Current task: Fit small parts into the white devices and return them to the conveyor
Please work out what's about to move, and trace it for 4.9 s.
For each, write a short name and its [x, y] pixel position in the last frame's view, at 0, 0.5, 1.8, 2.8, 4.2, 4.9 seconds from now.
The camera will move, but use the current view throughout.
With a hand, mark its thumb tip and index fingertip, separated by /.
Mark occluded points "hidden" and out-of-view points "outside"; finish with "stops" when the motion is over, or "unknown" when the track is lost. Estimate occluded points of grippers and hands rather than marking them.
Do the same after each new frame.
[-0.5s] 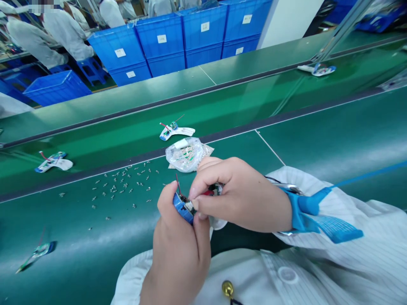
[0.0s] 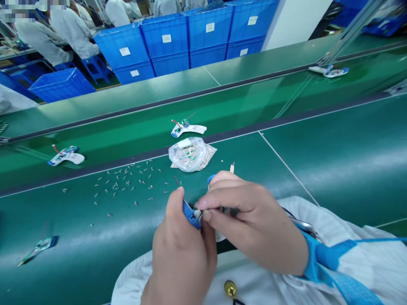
white and blue device with circuit board: [188, 129] [188, 129] [209, 121] [223, 203] [196, 208] [198, 204]
left hand: [202, 215]/[179, 191] [197, 221]/[184, 196] [214, 217]/[218, 204] [194, 197]/[192, 177] [180, 186]/[183, 192] [180, 188]/[181, 187]
right hand: [208, 204]/[198, 217] [217, 216]/[215, 241] [214, 125]/[216, 122] [232, 243]/[215, 237] [200, 201]/[192, 206] [205, 183]/[203, 194]

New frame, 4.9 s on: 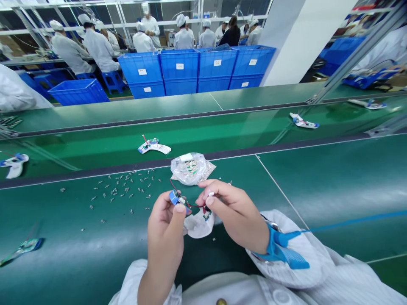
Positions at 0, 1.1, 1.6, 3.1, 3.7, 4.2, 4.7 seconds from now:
white and blue device with circuit board: [196, 217] [210, 227] [208, 224] [208, 216] [307, 128] stops
white and blue device with circuit board: [154, 147] [154, 147] [154, 147] [154, 147] [154, 147] [203, 140] [195, 182]
left hand: [182, 198]/[181, 198] [188, 218]/[194, 195] [202, 230]/[186, 192] [192, 220]/[182, 193] [209, 232]/[208, 208] [192, 200]/[195, 199] [203, 212]/[205, 204]
right hand: [205, 196]/[202, 206] [206, 207]/[221, 227] [207, 215]/[219, 238] [200, 213]/[192, 217] [225, 135]/[228, 132] [217, 146]/[217, 143] [224, 160]/[219, 161]

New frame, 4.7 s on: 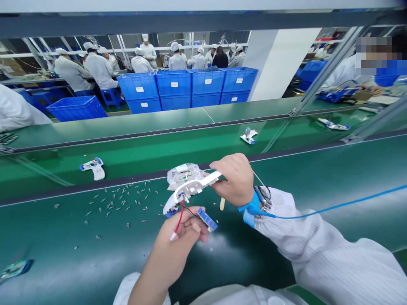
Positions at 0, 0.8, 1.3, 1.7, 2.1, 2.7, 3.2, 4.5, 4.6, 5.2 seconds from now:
white and blue device with circuit board: [189, 190] [172, 217] [188, 222] [188, 249] [203, 221] [205, 208] [209, 210] [226, 226] [224, 225] [223, 218]
left hand: [198, 219]/[201, 212] [193, 216]/[178, 203] [189, 219]/[171, 205] [179, 220]/[174, 207] [199, 221]/[189, 212] [181, 195]/[185, 197] [186, 194]/[189, 194] [196, 218]/[197, 202] [196, 216]/[197, 202] [199, 221]/[198, 202]
right hand: [216, 169]/[211, 171] [190, 201]/[207, 204] [198, 209]/[214, 218] [206, 216]/[202, 210] [196, 214]/[200, 224] [198, 209]/[188, 213] [202, 200]/[201, 207] [212, 216]/[219, 233] [211, 216]/[218, 232] [210, 215]/[223, 230]

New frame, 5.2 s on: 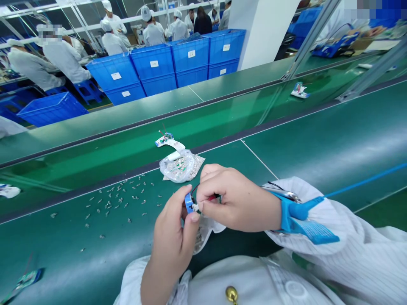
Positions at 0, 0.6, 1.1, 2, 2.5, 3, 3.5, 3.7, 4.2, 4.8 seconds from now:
white and blue device with circuit board: [201, 219] [196, 203] [195, 202] [226, 105] stops
white and blue device with circuit board: [170, 141] [170, 141] [170, 141] [170, 141] [183, 138] [188, 186] [198, 217] [197, 218] [191, 203] [172, 208]
left hand: [194, 208]/[191, 189] [195, 202]/[183, 186] [191, 207]/[181, 189] [213, 225]/[217, 208] [179, 188]/[176, 178] [171, 198]/[187, 181] [172, 192]/[183, 189] [172, 186]/[182, 181] [175, 197]/[171, 179] [187, 199]/[176, 184]
right hand: [204, 202]/[217, 214] [198, 197]/[194, 208] [198, 204]/[192, 216] [207, 132]/[210, 128] [196, 150]/[196, 152] [225, 216]/[198, 223] [246, 260]/[212, 261] [241, 262]/[211, 263] [216, 229]/[192, 224] [182, 195]/[185, 200]

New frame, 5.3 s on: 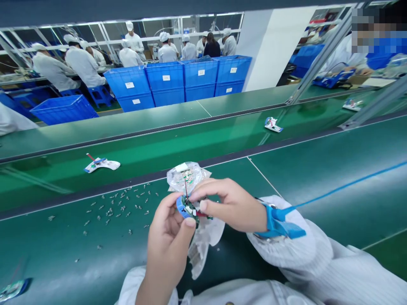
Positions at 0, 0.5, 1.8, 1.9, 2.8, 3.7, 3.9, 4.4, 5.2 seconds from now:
white and blue device with circuit board: [200, 227] [198, 226] [210, 233] [210, 233] [202, 223] [203, 230] [203, 228] [220, 137] [228, 125]
white and blue device with circuit board: [102, 164] [102, 164] [102, 164] [102, 164] [102, 164] [102, 164] [102, 164] [102, 164] [168, 171]
left hand: [191, 212]/[183, 194] [187, 209]/[183, 193] [194, 226]/[191, 198] [197, 226]/[191, 198] [192, 218]/[182, 197] [192, 225]/[183, 203] [192, 226]/[182, 201] [210, 227]/[201, 198] [205, 218]/[207, 205]
right hand: [196, 199]/[188, 197] [197, 213]/[197, 214] [205, 210]/[211, 227] [207, 211]/[212, 228] [199, 212]/[194, 226] [204, 224]/[194, 237] [203, 225]/[195, 236] [226, 126]/[227, 128] unknown

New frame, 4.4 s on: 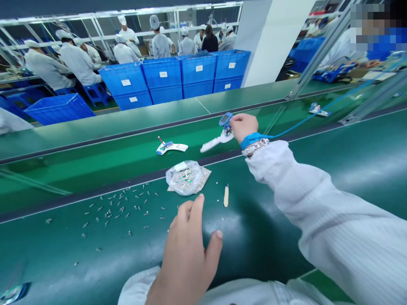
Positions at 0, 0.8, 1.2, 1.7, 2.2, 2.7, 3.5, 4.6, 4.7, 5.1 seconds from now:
white and blue device with circuit board: [220, 136] [228, 123] stops
white and blue device with circuit board: [172, 147] [180, 163] [184, 172] [183, 192] [196, 227] [198, 226] [194, 228] [198, 234] [199, 235] [205, 236]
left hand: [211, 228]/[201, 198] [206, 218]/[208, 205] [181, 204]/[180, 201] [187, 207]/[186, 195] [194, 213]/[188, 200] [197, 214]/[192, 203] [182, 202]/[188, 198] [189, 227]/[187, 199] [190, 229]/[189, 201] [192, 229]/[192, 201]

